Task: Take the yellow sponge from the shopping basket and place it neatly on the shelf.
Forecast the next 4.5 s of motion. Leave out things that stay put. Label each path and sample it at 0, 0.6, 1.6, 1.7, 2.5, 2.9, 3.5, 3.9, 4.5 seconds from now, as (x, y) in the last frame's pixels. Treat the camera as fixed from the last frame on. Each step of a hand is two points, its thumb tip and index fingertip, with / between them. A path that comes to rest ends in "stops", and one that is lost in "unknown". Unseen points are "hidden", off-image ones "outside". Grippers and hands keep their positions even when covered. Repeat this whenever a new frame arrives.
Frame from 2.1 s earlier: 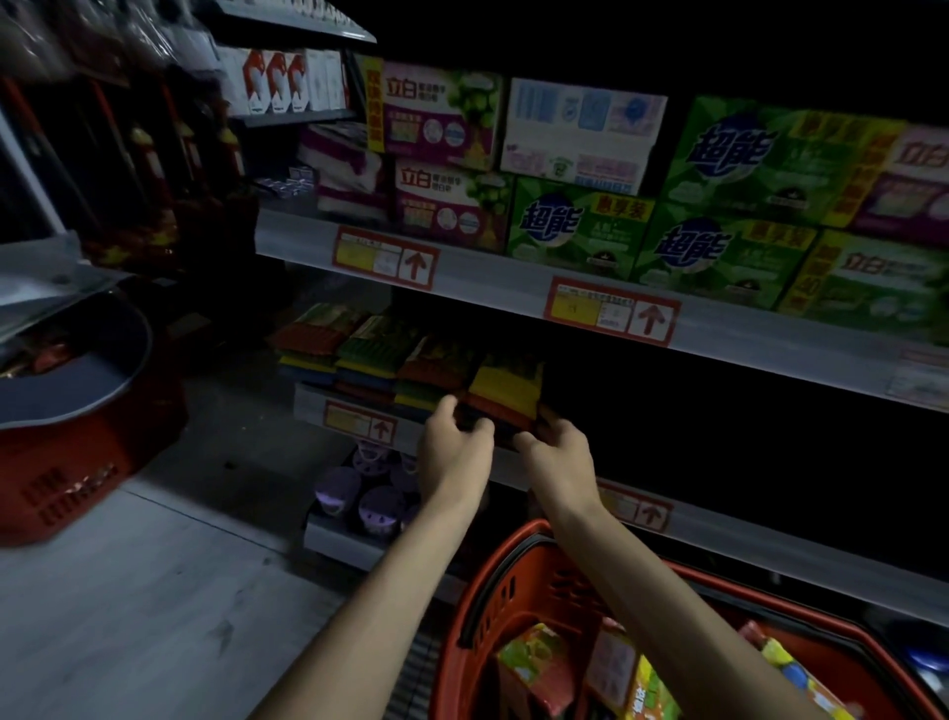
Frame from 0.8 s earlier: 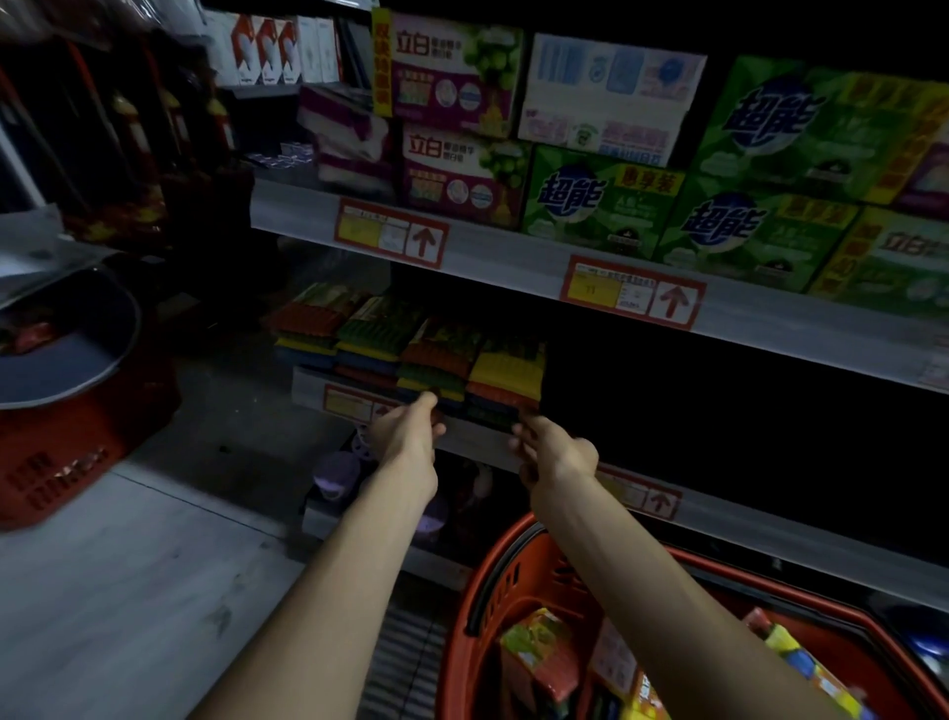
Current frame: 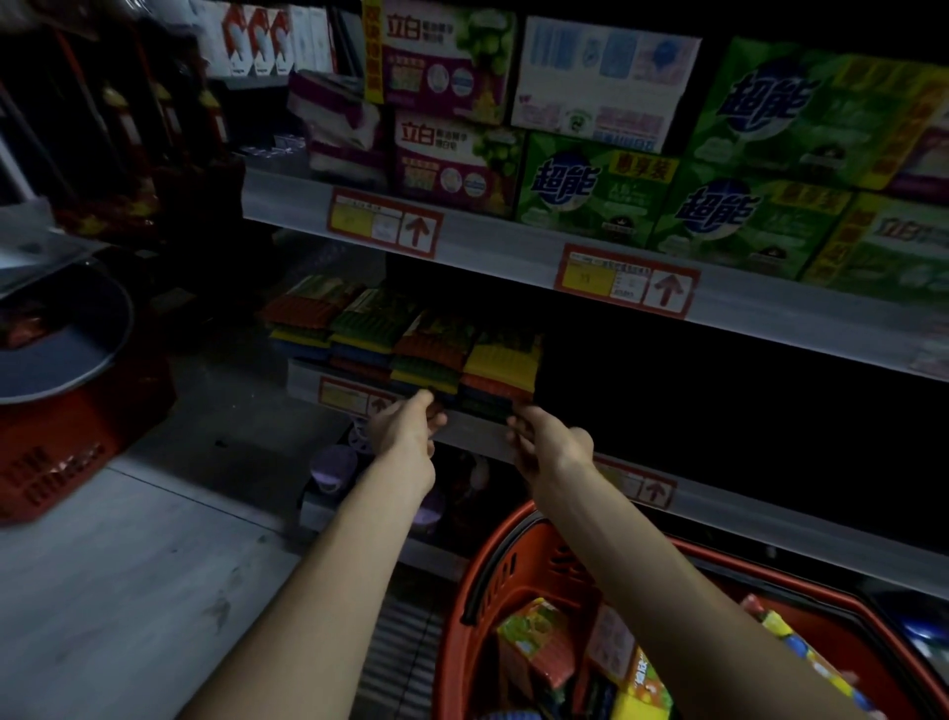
yellow-topped sponge pack: (626, 668) (626, 668) (641, 664) (633, 661) (720, 629) (789, 607) (761, 608) (806, 621) (802, 630)
blue-topped sponge pack: (813, 656) hidden (806, 678) (800, 674) outside stops
left hand: (427, 399)/(427, 403) (537, 463)/(543, 469) (704, 684)/(639, 582) (697, 671)/(611, 574) (771, 709)/(742, 576) (857, 701)/(745, 547) (842, 689)/(773, 587) (902, 645)/(779, 553) (812, 585)/(786, 546)
right hand: (516, 407)/(513, 416) (611, 478)/(604, 481) (829, 718)/(819, 614) (813, 719)/(814, 614) (798, 678)/(778, 581) (939, 609)/(853, 578) outside/(886, 539) (910, 676)/(862, 598) (926, 681)/(854, 603)

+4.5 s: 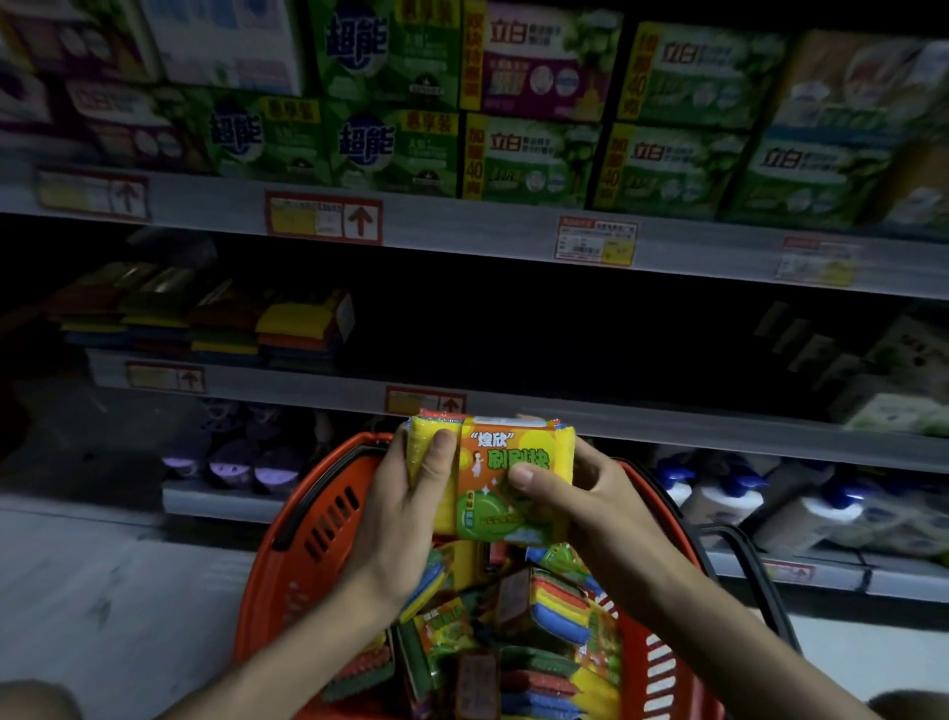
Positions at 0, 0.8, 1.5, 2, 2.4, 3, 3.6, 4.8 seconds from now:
yellow-topped sponge pack: (491, 478) (502, 420) (401, 353) (379, 310) (378, 314) (368, 333) stops
left hand: (444, 433)/(464, 415) (457, 427)/(447, 418) (366, 368)/(352, 378) (338, 332)/(325, 333) (343, 358)/(323, 341) (316, 366)/(313, 357) (284, 357)/(285, 361) (370, 398)/(374, 395)
right hand: (518, 483)/(509, 446) (540, 401)/(555, 381) (420, 402)/(421, 389) (382, 377)/(415, 339) (372, 360)/(399, 336) (392, 358)/(410, 345) (388, 368)/(380, 373) (413, 395)/(420, 393)

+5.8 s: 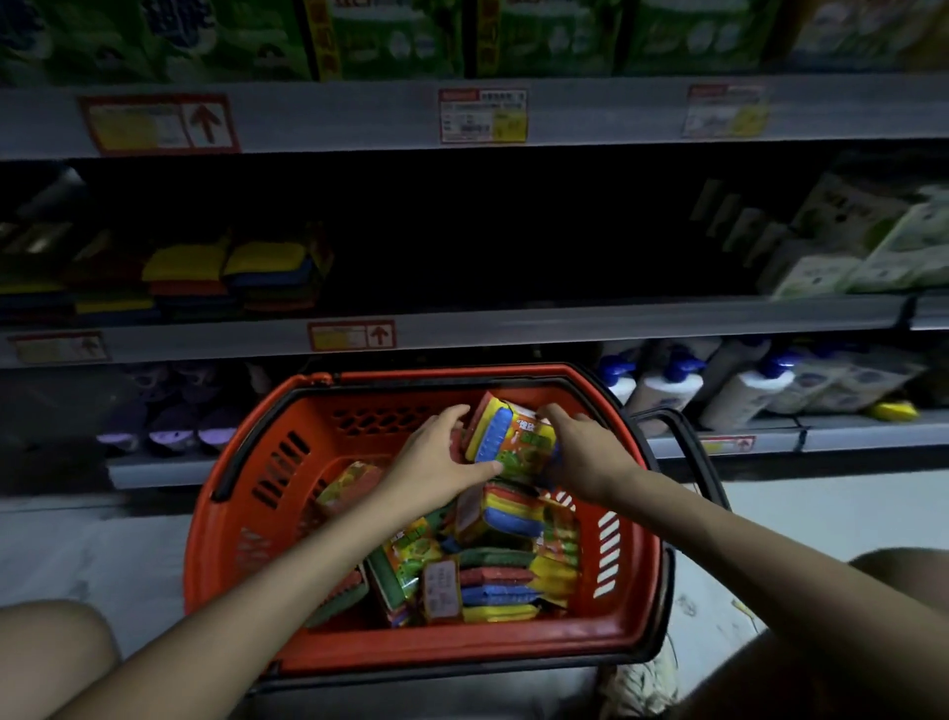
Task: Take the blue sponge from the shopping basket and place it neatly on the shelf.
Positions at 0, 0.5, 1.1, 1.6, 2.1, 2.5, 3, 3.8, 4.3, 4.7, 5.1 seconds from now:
blue-topped sponge pack: (512, 438) (493, 426) (397, 421) (366, 414) (336, 390) (373, 386) (335, 403) (354, 373) (371, 335) (352, 275) (354, 242)
blue-topped sponge pack: (500, 511) (500, 511) (486, 506) (485, 489) (506, 402) (484, 410) (534, 416) (496, 483) (486, 455) (442, 430) (421, 399)
left hand: (503, 464)/(467, 401) (491, 459)/(455, 403) (395, 431)/(367, 405) (373, 417)/(355, 411) (336, 400)/(340, 401) (377, 419)/(362, 403) (333, 399)/(301, 353) (357, 328)/(349, 336) (382, 386)/(341, 339) (357, 314)/(328, 296) (346, 275)/(324, 279)
right hand: (540, 473)/(539, 416) (524, 441)/(510, 404) (475, 516)/(478, 448) (479, 501)/(482, 447) (524, 400)/(513, 414) (465, 407)/(482, 380) (488, 409)/(507, 338) (442, 424)/(412, 367) (430, 394)/(426, 339) (391, 366)/(390, 297) (363, 345)/(387, 269)

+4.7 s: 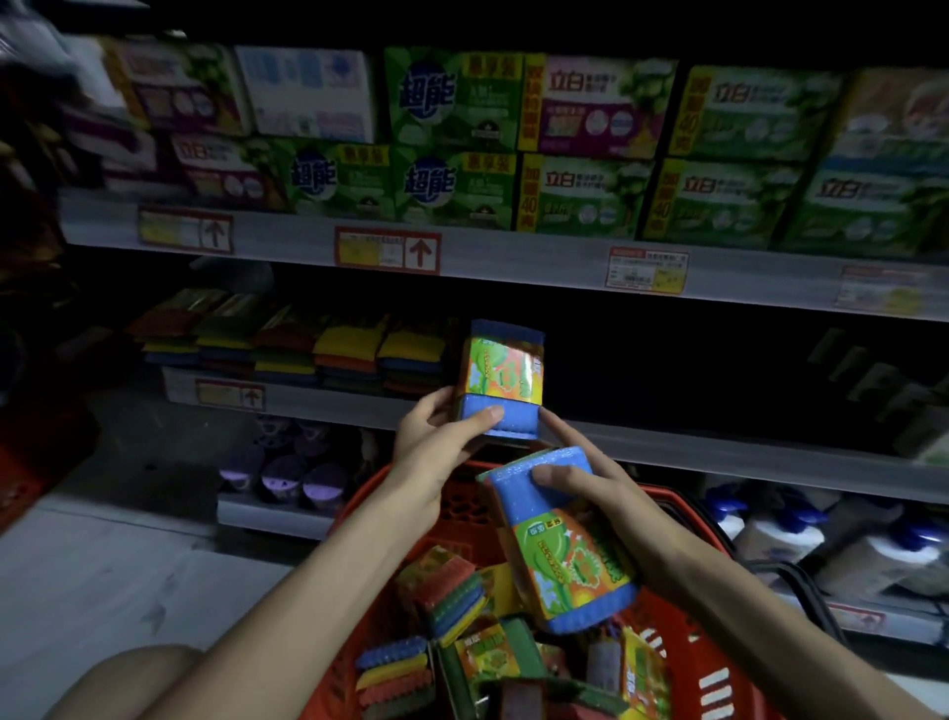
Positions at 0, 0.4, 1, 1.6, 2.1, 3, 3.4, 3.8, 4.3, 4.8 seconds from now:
blue-topped sponge pack: (501, 380) (503, 350) (493, 354) (480, 357) stops
blue-topped sponge pack: (560, 540) (534, 498) (533, 470) (534, 469) (478, 476) (426, 467) (467, 418) (550, 439) (574, 457) (547, 408)
left hand: (498, 414)/(469, 391) (489, 375)/(465, 374) (462, 394)/(456, 378) (442, 399)/(446, 387) (484, 432)/(477, 432) (426, 420)/(415, 418) (447, 398)/(448, 401) (521, 442)/(513, 438) (534, 462)/(526, 467) (527, 432)/(516, 442)
right hand: (540, 475)/(537, 407) (507, 446)/(529, 377) (505, 417)/(523, 375) (507, 414)/(524, 379) (509, 390)/(491, 395) (510, 421)/(520, 376) (519, 416)/(510, 444) (583, 448)/(576, 436) (592, 421)/(607, 396) (595, 442)/(593, 446)

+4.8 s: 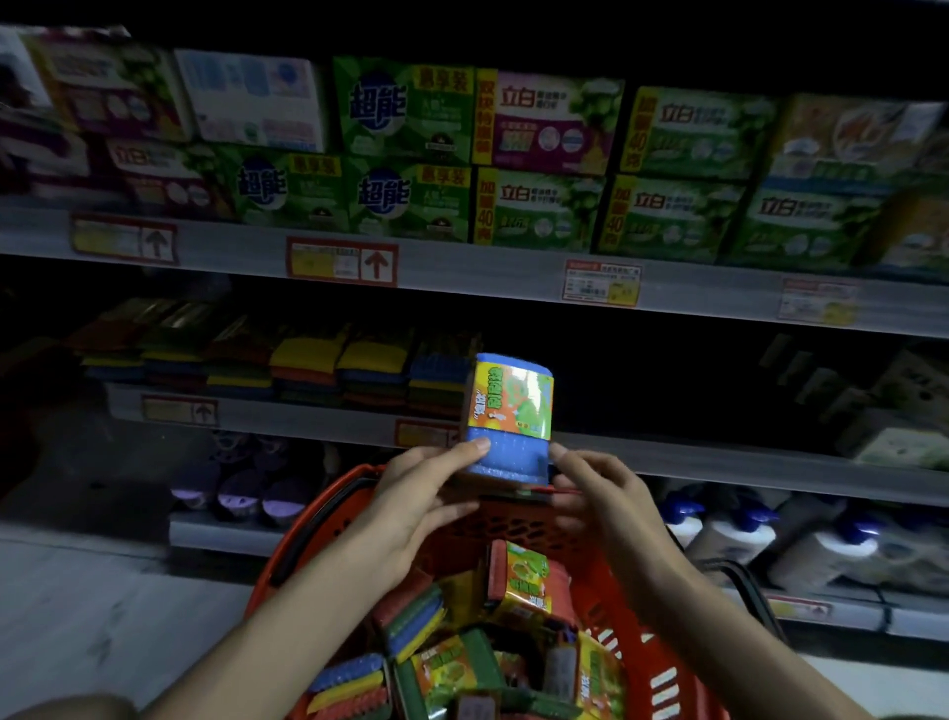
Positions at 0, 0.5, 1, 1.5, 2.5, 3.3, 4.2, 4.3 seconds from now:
blue-topped sponge pack: (509, 420) (531, 393) (528, 365) (517, 371) (510, 377) stops
left hand: (487, 446)/(477, 455) (513, 420)/(509, 421) (439, 420)/(456, 420) (431, 417)/(445, 413) (430, 404)/(431, 409) (422, 407)/(423, 413) (459, 462)/(463, 462) (464, 490)/(466, 484)
right hand: (554, 455)/(554, 458) (556, 438)/(563, 437) (554, 396)/(558, 395) (547, 394)/(544, 387) (542, 410)/(541, 420) (539, 410)/(533, 419) (525, 479)/(529, 473) (523, 517)/(531, 499)

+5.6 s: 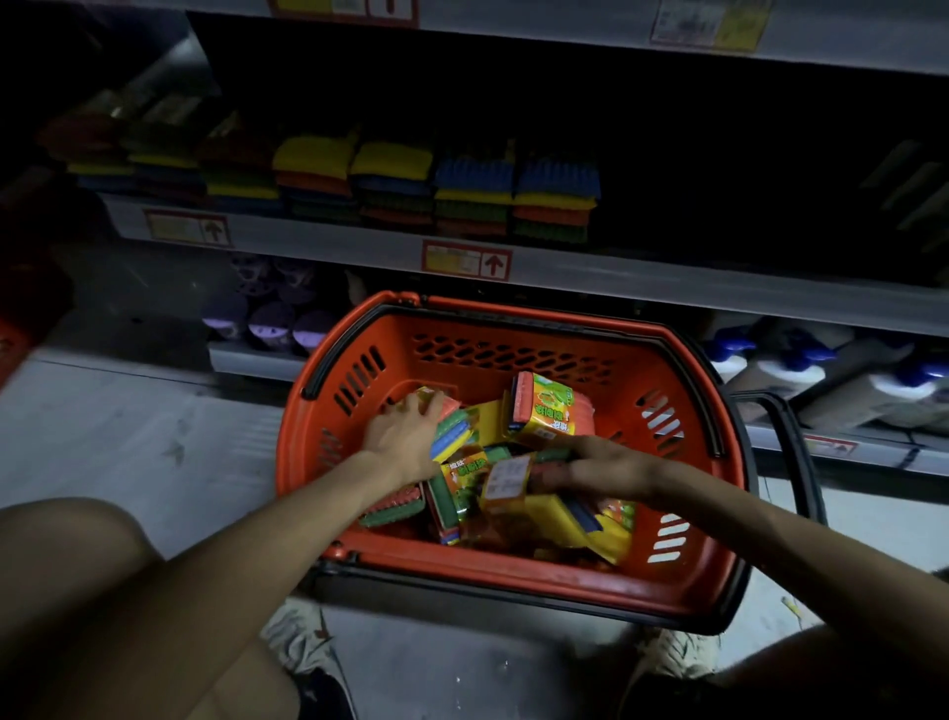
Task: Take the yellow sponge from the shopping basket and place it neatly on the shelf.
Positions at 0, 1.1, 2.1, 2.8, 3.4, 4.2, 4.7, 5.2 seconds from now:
yellow sponge pack with red back: (437, 423) (470, 370) (579, 320) (646, 279) (699, 211) (694, 166) (673, 173) (664, 176)
yellow sponge pack with green back: (537, 502) (549, 516) (744, 374) (854, 376) (837, 435) (757, 325) (736, 305) (734, 304)
left hand: (440, 468)/(439, 386) (400, 320)/(433, 361) (558, 260)/(533, 294) (605, 263)/(580, 259) (685, 242)/(619, 220) (629, 256)/(603, 215) (617, 239)/(596, 212) (606, 237)/(598, 210)
right hand: (525, 479)/(531, 469) (530, 505)/(558, 451) (720, 330)/(718, 316) (834, 292)/(809, 298) (742, 334)/(751, 245) (712, 263)/(729, 188) (695, 233)/(698, 196) (686, 237)/(708, 215)

